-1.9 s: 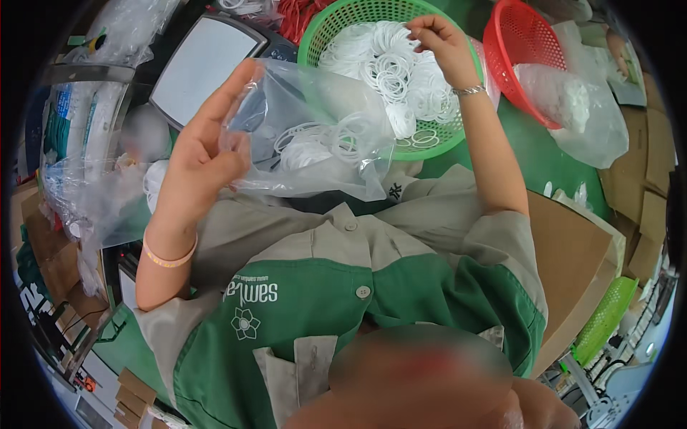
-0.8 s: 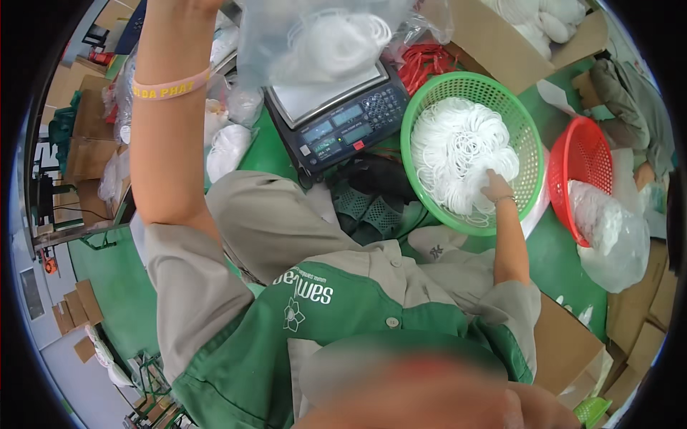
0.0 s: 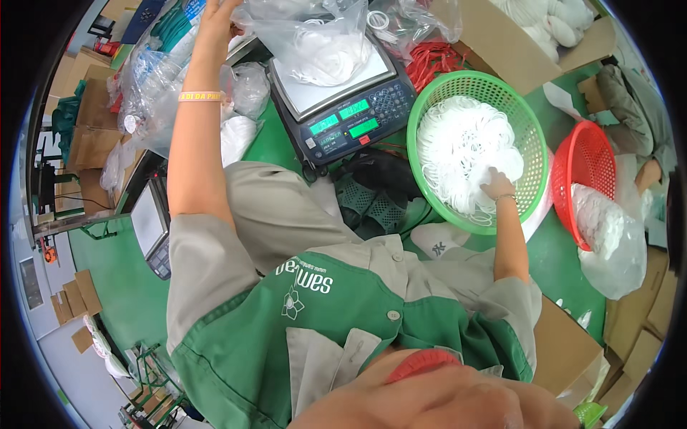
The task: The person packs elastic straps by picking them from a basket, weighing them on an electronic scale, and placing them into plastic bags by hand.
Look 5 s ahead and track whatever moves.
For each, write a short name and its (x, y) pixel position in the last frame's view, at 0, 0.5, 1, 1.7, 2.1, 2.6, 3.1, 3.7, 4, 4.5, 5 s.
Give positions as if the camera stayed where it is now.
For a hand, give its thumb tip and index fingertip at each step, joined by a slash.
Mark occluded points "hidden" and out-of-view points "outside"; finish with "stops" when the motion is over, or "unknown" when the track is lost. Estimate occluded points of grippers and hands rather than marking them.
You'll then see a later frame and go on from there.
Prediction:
clear plastic bag of white elastic loops: (320, 45) (321, 49) (321, 49) (328, 48) (342, 45) (381, 61) (381, 61) (381, 61) (381, 61) (381, 61) (322, 57)
thick coil of white elastic loops: hidden hidden hidden hidden hidden hidden (303, 15) (420, 126) (490, 122) (502, 131) (494, 127)
left hand: outside outside outside (327, 35)/(329, 33) (326, 39)/(322, 32) (262, 30)/(259, 23) (290, 28)/(289, 14) (415, 119)/(421, 97) (386, 62)/(396, 53) outside (316, 40)/(319, 37)
right hand: (483, 187)/(491, 170) (482, 185)/(493, 167) (481, 186)/(492, 169) (478, 186)/(486, 171) (473, 188)/(481, 173) (471, 183)/(477, 170) (463, 128)/(482, 83) (423, 131)/(425, 114) (489, 126)/(500, 115) (509, 132)/(518, 123) (501, 130)/(507, 122)

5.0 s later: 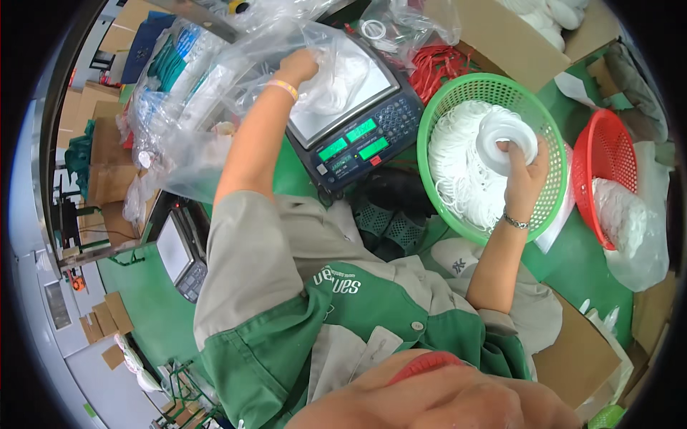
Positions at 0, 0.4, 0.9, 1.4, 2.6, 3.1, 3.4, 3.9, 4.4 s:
clear plastic bag of white elastic loops: (322, 78) (330, 85) (322, 74) (325, 73) hidden (327, 96) (328, 84) (318, 81) (309, 95)
thick coil of white elastic loops: (506, 142) (490, 137) (481, 131) (492, 142) (506, 138) (409, 235) (404, 230) (408, 233) (383, 221)
single white elastic loop: hidden hidden hidden hidden (404, 235) (402, 217) (401, 213) (388, 208) (372, 201)
left hand: (313, 61)/(317, 57) (324, 62)/(334, 52) (316, 61)/(316, 51) (263, 72)/(260, 71) (371, 82)/(386, 88) (277, 71)/(277, 75) (303, 87)/(307, 69) (304, 57)/(311, 50) (320, 76)/(323, 67)
right hand: (513, 144)/(519, 135) (493, 140)/(501, 129) (487, 138)/(495, 127) (493, 146)/(500, 135) (513, 143)/(507, 118) (415, 228)/(414, 221) (411, 224)/(413, 212) (417, 226)/(412, 216) (392, 212)/(388, 201)

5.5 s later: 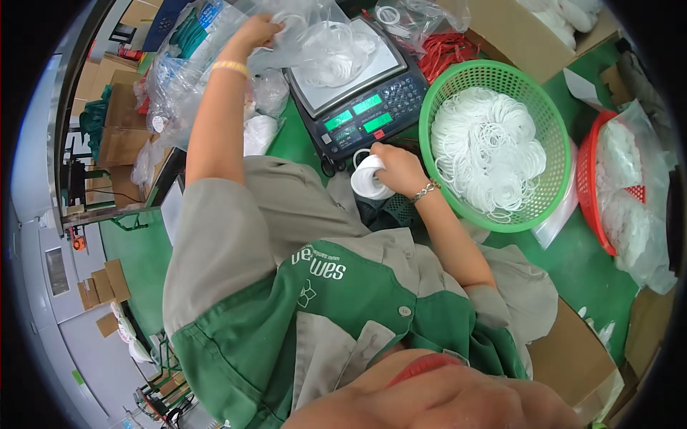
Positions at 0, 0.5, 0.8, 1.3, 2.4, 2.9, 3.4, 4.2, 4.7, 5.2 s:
clear plastic bag of white elastic loops: (327, 51) (327, 51) (327, 51) (327, 51) (165, 175) (225, 129) (285, 129) stops
thick coil of white elastic loops: (371, 178) (484, 136) (442, 121) (447, 123) (532, 113) (592, 154) (597, 201) (556, 204) (579, 217) (602, 231)
small bunch of white elastic loops: (288, 26) (399, 83) (420, 90) hidden hidden hidden hidden hidden hidden hidden
left hand: (285, 24)/(278, 29) (393, 83)/(393, 76) (420, 99)/(426, 94) (437, 105)/(444, 97) (116, 71)/(120, 60) (181, 109)/(183, 103) (189, 136)/(173, 139) (279, 41)/(274, 14) (363, 71)/(371, 41) (370, 78)/(381, 50)
right hand: (382, 170)/(378, 157) (466, 107)/(445, 87) (448, 110)/(441, 96) (460, 106)/(437, 95) (541, 115)/(530, 102) (594, 157)/(594, 143) (598, 202)/(597, 201) (553, 204)/(557, 215) (542, 207)/(543, 210) (603, 235)/(604, 227)

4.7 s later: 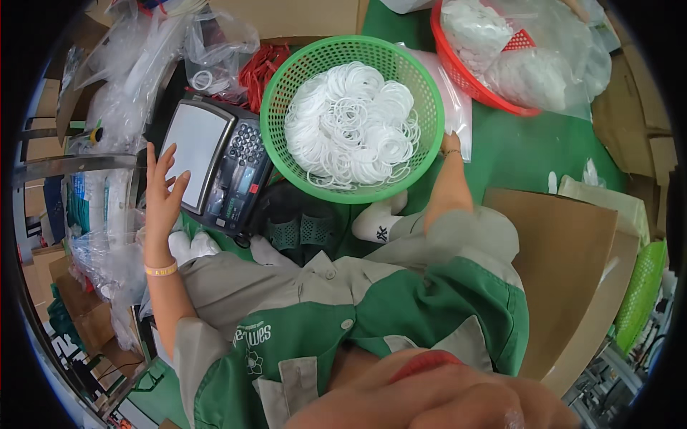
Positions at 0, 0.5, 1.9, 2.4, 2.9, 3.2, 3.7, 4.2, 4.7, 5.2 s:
clear plastic bag: hidden hidden (456, 90) (499, 96) (304, 136) (255, 227) (166, 206) (202, 229) (203, 213) (210, 173)
thick coil of white elastic loops: (476, 110) (506, 104) (503, 95) (564, 131) (270, 250) (257, 181) (253, 174) (240, 198) (249, 193) (273, 204)
left hand: (185, 173)/(175, 145) (194, 173)/(186, 144) (213, 189)/(210, 161) (227, 188)/(225, 165) (251, 165)/(260, 163) (223, 174)/(227, 168) (74, 212)/(80, 214) (178, 222)/(180, 215) (184, 197)/(155, 172) (189, 225)/(168, 172)
right hand: (439, 129)/(443, 130) (509, 106)/(506, 98) (505, 91)/(502, 87) (560, 113)/(554, 112) (280, 228)/(253, 221) (253, 179)/(237, 158) (263, 171)/(245, 152) (245, 191)/(233, 178) (244, 188)/(232, 168) (253, 191)/(244, 155)

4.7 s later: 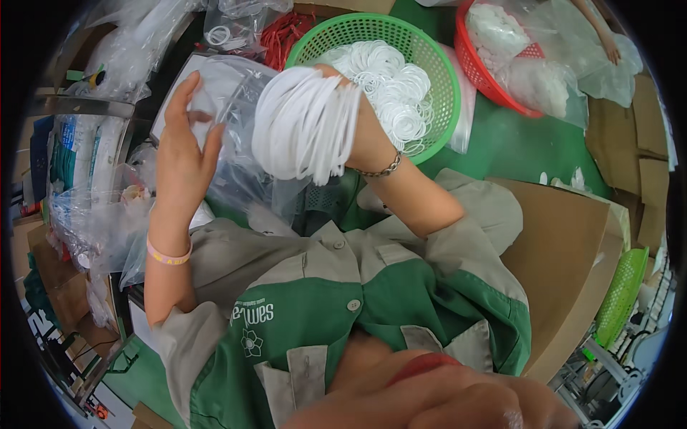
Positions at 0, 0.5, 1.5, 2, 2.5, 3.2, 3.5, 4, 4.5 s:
clear plastic bag: (242, 139) (269, 91) (248, 198) (272, 151) (274, 138) (286, 155) (292, 175) (294, 176) (283, 170)
thick coil of white elastic loops: (306, 123) (343, 133) (278, 140) (289, 138) (286, 169) (270, 203) hidden hidden hidden
handful of white elastic loops: hidden hidden hidden (388, 133) (384, 133) (419, 55) (376, 90) (290, 176) (293, 168)
left hand: (216, 123)/(194, 83) (217, 153)/(215, 82) (139, 271)/(160, 155) (203, 144)/(217, 114) (213, 136)/(215, 112) (246, 170)/(241, 96) (281, 200)/(295, 121) (235, 206)/(262, 133) (231, 204)/(267, 136)
right hand: (300, 118)/(294, 93) (323, 116)/(323, 77) (396, 75)/(409, 65) (400, 141)/(383, 109) (399, 128)/(388, 114) (404, 71)/(405, 46) (288, 175)/(276, 152) (322, 100)/(323, 100) (344, 83)/(332, 61)

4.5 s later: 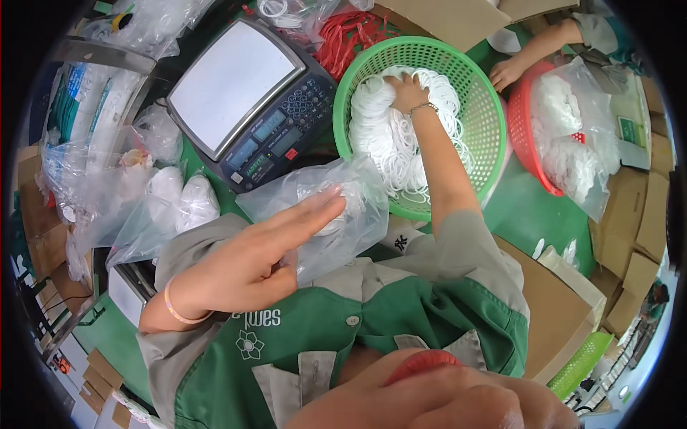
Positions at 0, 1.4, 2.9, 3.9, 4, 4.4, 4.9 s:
clear plastic bag: (327, 214) hidden (201, 73) stops
handful of white elastic loops: (335, 209) hidden (229, 59) stops
bunch of white elastic loops: (399, 86) (466, 92) (398, 96) (514, 143) (514, 143) (488, 114) (347, 134)
right hand: (394, 104)/(389, 76) (457, 109)/(462, 78) (405, 113)/(404, 96) (511, 142)/(519, 135) (510, 143)/(517, 137) (478, 119)/(488, 112) (357, 153)/(348, 131)

